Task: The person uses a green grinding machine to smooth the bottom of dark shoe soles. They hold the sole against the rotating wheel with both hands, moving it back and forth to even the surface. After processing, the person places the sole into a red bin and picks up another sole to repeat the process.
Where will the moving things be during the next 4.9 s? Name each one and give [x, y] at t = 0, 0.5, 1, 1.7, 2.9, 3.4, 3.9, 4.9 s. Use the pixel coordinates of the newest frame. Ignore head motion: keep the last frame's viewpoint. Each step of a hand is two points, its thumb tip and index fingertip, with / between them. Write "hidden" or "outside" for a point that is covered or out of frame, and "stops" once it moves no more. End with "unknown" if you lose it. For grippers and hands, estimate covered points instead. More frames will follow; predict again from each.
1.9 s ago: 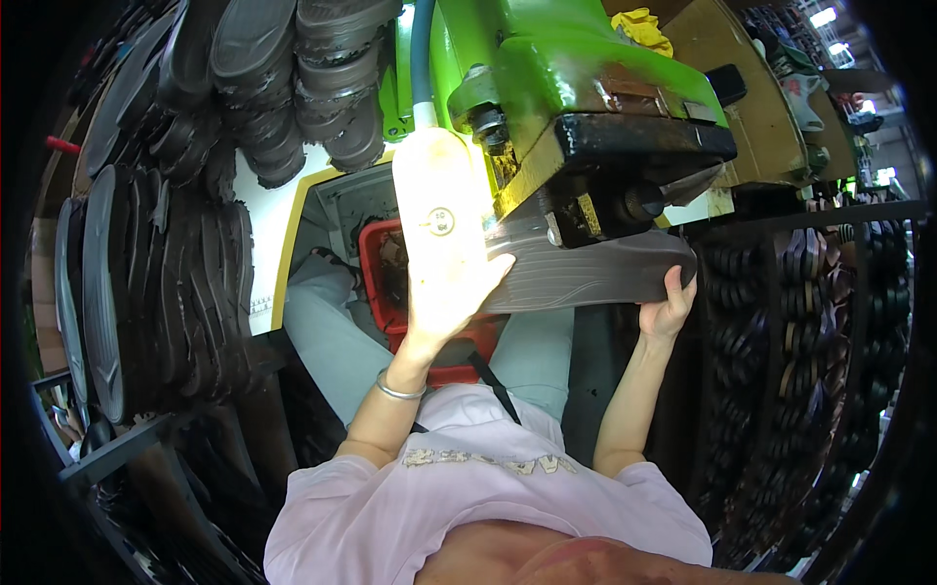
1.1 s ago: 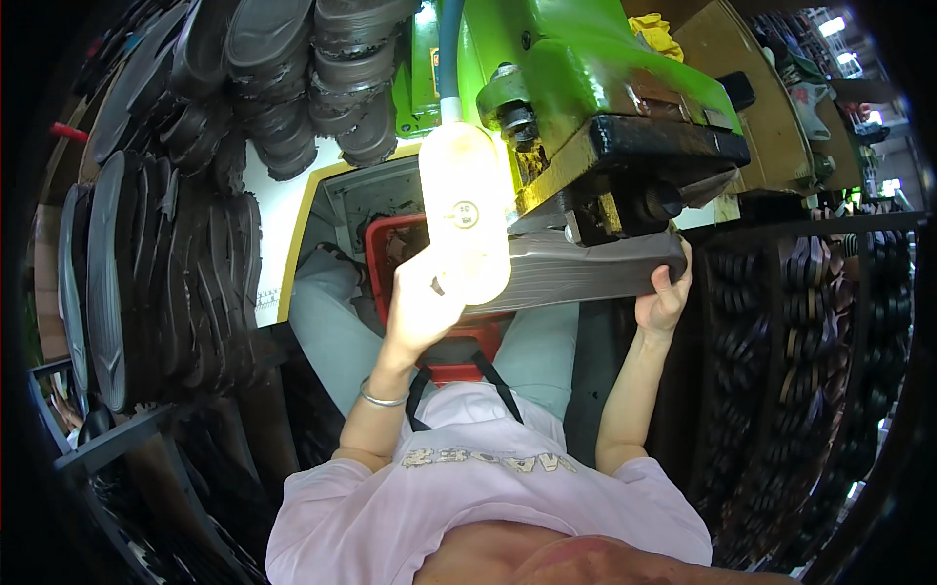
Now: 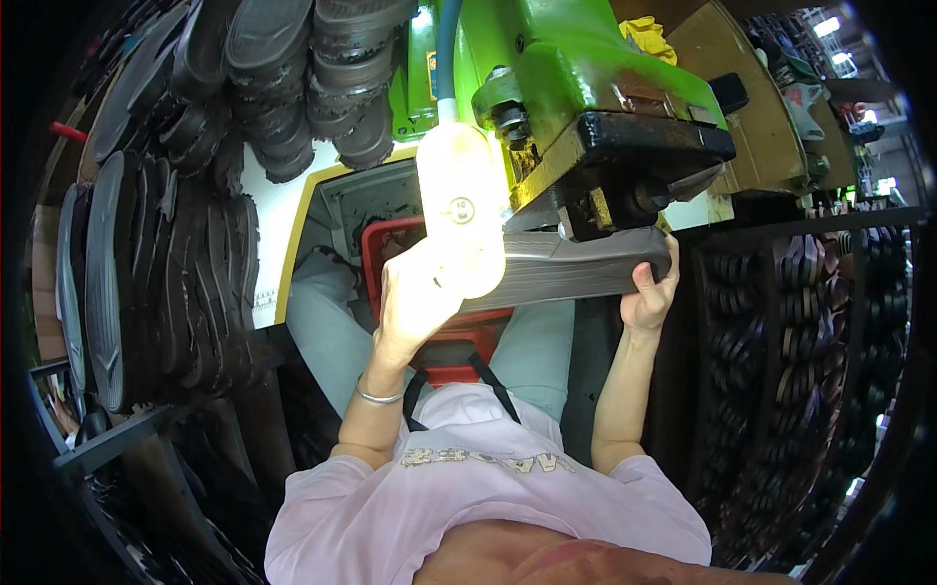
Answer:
dark brown shoe sole: [542, 266] [540, 264] [539, 259] [532, 262] [524, 261] [512, 275] [454, 300] [490, 296]
left hand: [483, 276]/[466, 240] [472, 265]/[463, 236] [465, 275]/[458, 258] [472, 255]/[469, 242] [484, 274]/[465, 240] [447, 256]/[453, 238] [415, 278]/[403, 253] [456, 271]/[443, 250]
right hand: [644, 263]/[652, 230] [639, 255]/[647, 217] [623, 267]/[644, 222] [628, 232]/[635, 197] [595, 240]/[601, 207] [578, 246]/[583, 218] [520, 269]/[530, 229] [568, 244]/[576, 212]

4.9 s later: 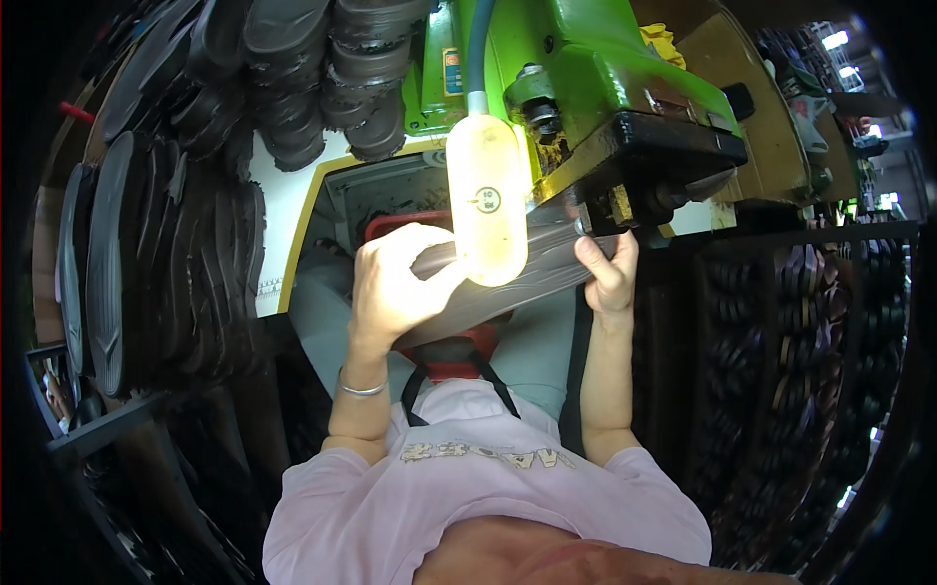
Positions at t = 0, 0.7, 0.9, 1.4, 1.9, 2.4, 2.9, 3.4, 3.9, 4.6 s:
dark brown shoe sole: [498, 291] [471, 293] [493, 290] [481, 302] [520, 262] [504, 296] [501, 280] [632, 210] [664, 91] [659, 97]
dark brown shoe sole: [284, 15] [284, 15] [284, 15] [284, 15] [284, 15] [284, 15] [284, 15] [284, 15] [284, 15] outside
left hand: [465, 265]/[453, 244] [477, 289]/[462, 256] [504, 267]/[490, 235] [467, 270]/[456, 252] [517, 268]/[506, 241] [498, 272]/[480, 248] [505, 278]/[481, 259] [524, 373]/[533, 359] [503, 260]/[499, 244] [326, 39]/[291, 13]
right hand: [577, 242]/[585, 212] [510, 272]/[522, 242] [522, 269]/[537, 232] [489, 272]/[515, 226] [536, 267]/[553, 235] [528, 267]/[543, 237] [525, 274]/[542, 233] [689, 254]/[689, 240] [665, 141]/[669, 138] [658, 169]/[663, 169]

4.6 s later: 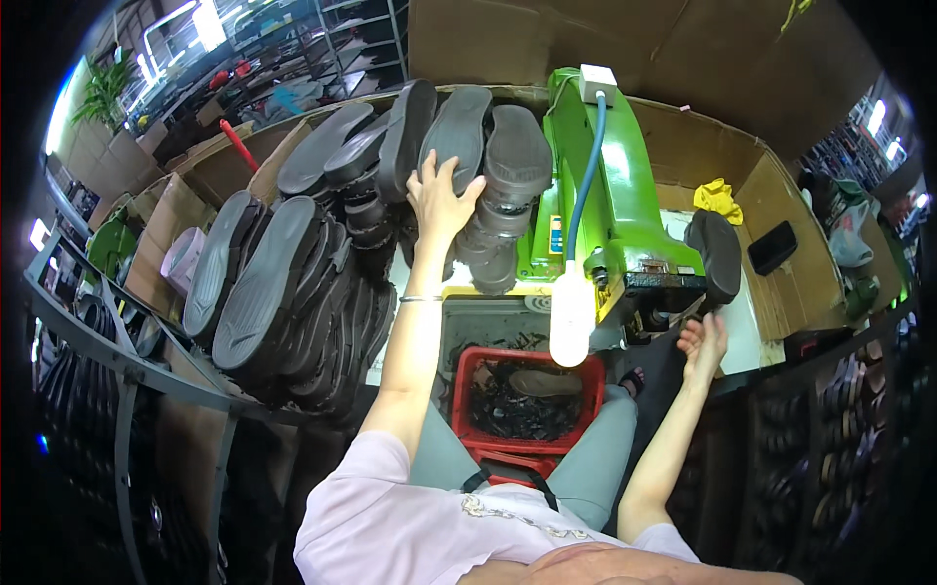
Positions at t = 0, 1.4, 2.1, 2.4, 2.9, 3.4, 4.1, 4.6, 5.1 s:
dark brown shoe sole: [455, 137] [584, 427] [614, 420] [644, 396] [640, 390] [616, 392] [598, 388] [607, 385] [597, 387]
left hand: [474, 189]/[451, 160] [594, 390]/[592, 370] [574, 394]/[568, 372] [582, 396]/[579, 372] [590, 399]/[586, 371] [554, 390]/[554, 351] [529, 380]/[535, 350] [552, 371]/[552, 352] [545, 371]/[545, 350]
right hand: [711, 315]/[719, 315] [553, 473]/[559, 455] [663, 445]/[676, 432] [728, 369]/[733, 360] [737, 345]/[738, 334] [708, 336]/[714, 329] [693, 360]/[706, 350] [695, 364]/[707, 354] [682, 358]/[693, 349]

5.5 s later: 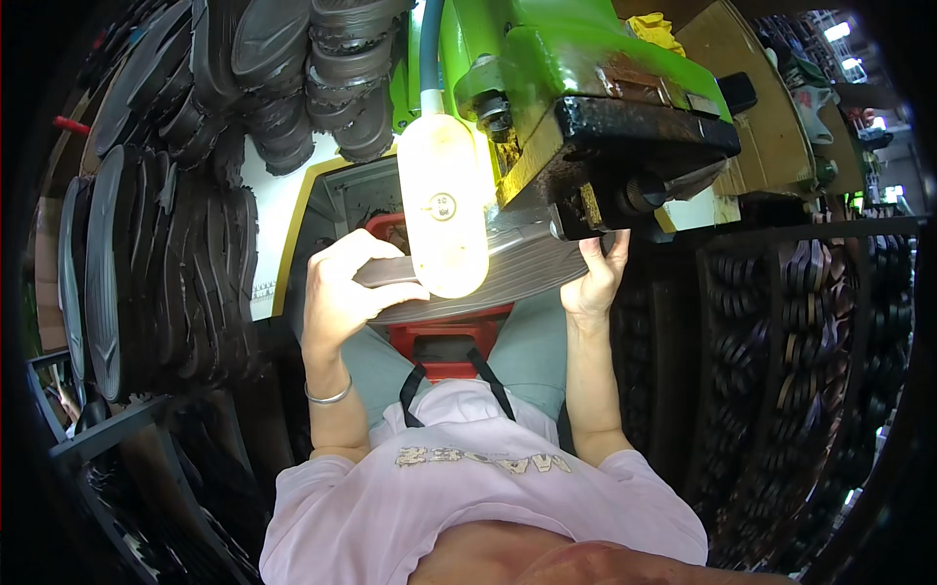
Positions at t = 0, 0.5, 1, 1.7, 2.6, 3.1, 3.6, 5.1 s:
dark brown shoe sole: [495, 269] [524, 257] [499, 266] [481, 273] [465, 285] [461, 283] [464, 288] [468, 299]
left hand: [423, 285]/[399, 259] [470, 268]/[441, 228] [432, 275]/[405, 253] [488, 271]/[482, 247] [460, 274]/[448, 248] [482, 266]/[473, 247] [473, 268]/[460, 247] [466, 265]/[462, 251]
right hand: [590, 232]/[606, 216] [640, 226]/[652, 216] [599, 230]/[616, 215] [578, 235]/[596, 218] [517, 253]/[550, 229] [519, 248]/[550, 222] [506, 254]/[533, 222] [501, 252]/[524, 218]

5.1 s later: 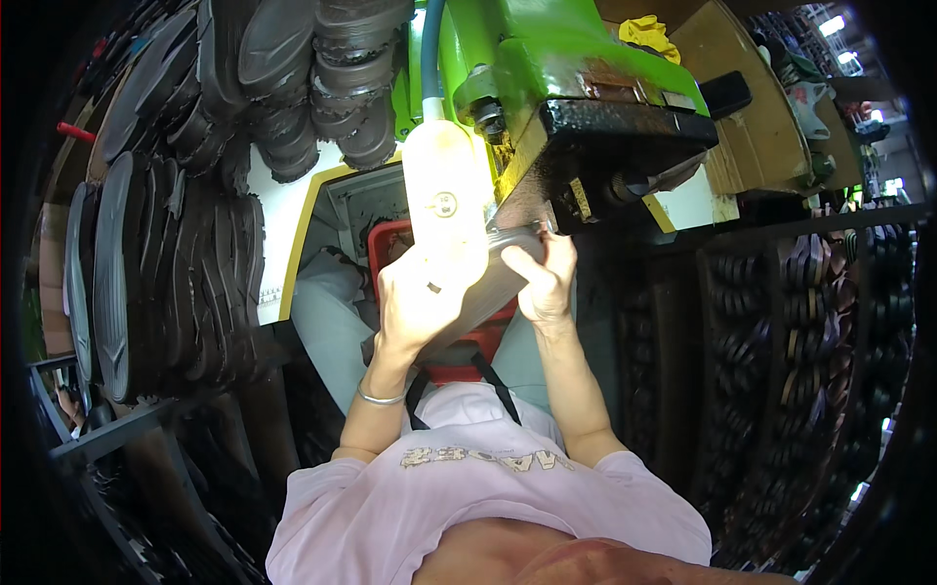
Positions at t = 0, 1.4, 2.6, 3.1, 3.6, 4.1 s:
dark brown shoe sole: [471, 300] [556, 272] [556, 266] [533, 267] [548, 253] [535, 257]
left hand: [469, 266]/[465, 253] [484, 275]/[476, 245] [493, 270]/[478, 241] [454, 274]/[455, 242] [497, 262]/[480, 245] [464, 253]/[459, 238]
right hand: [502, 254]/[524, 220] [640, 280]/[657, 255] [659, 225]/[662, 204] [632, 247]/[648, 215] [637, 251]/[664, 214] [622, 237]/[646, 203]

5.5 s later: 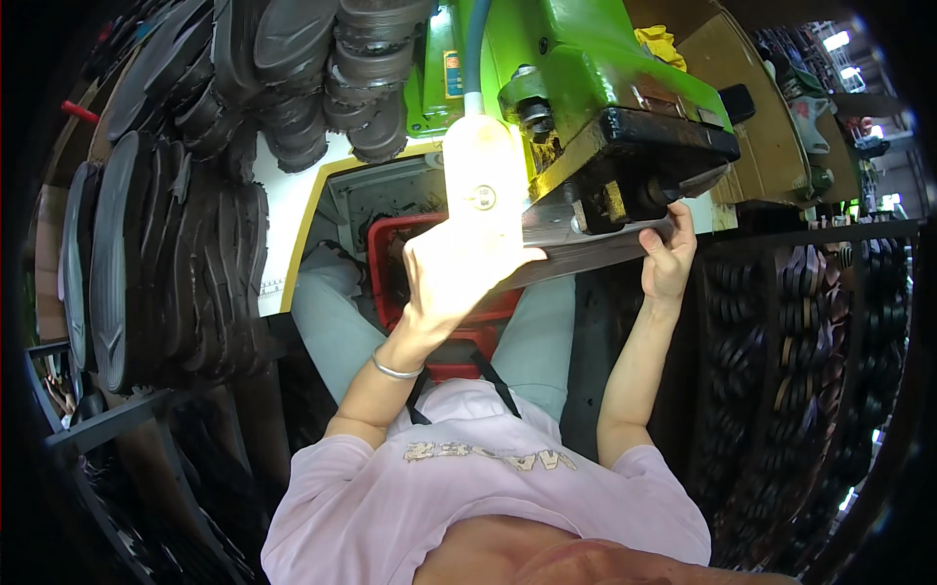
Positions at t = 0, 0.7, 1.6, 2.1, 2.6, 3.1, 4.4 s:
dark brown shoe sole: [556, 249] [555, 246] [517, 267] [465, 287] [483, 280] [492, 289] [587, 128]
left hand: [531, 252]/[507, 228] [528, 254]/[504, 225] [471, 252]/[458, 236] [429, 272]/[407, 252] [490, 286]/[478, 254] [501, 271]/[492, 247] [489, 334]/[495, 330]
right hand: [640, 231]/[662, 198] [639, 232]/[660, 200] [584, 230]/[599, 201] [527, 257]/[552, 228] [511, 274]/[530, 243] [529, 259]/[555, 228] [596, 203]/[599, 189]

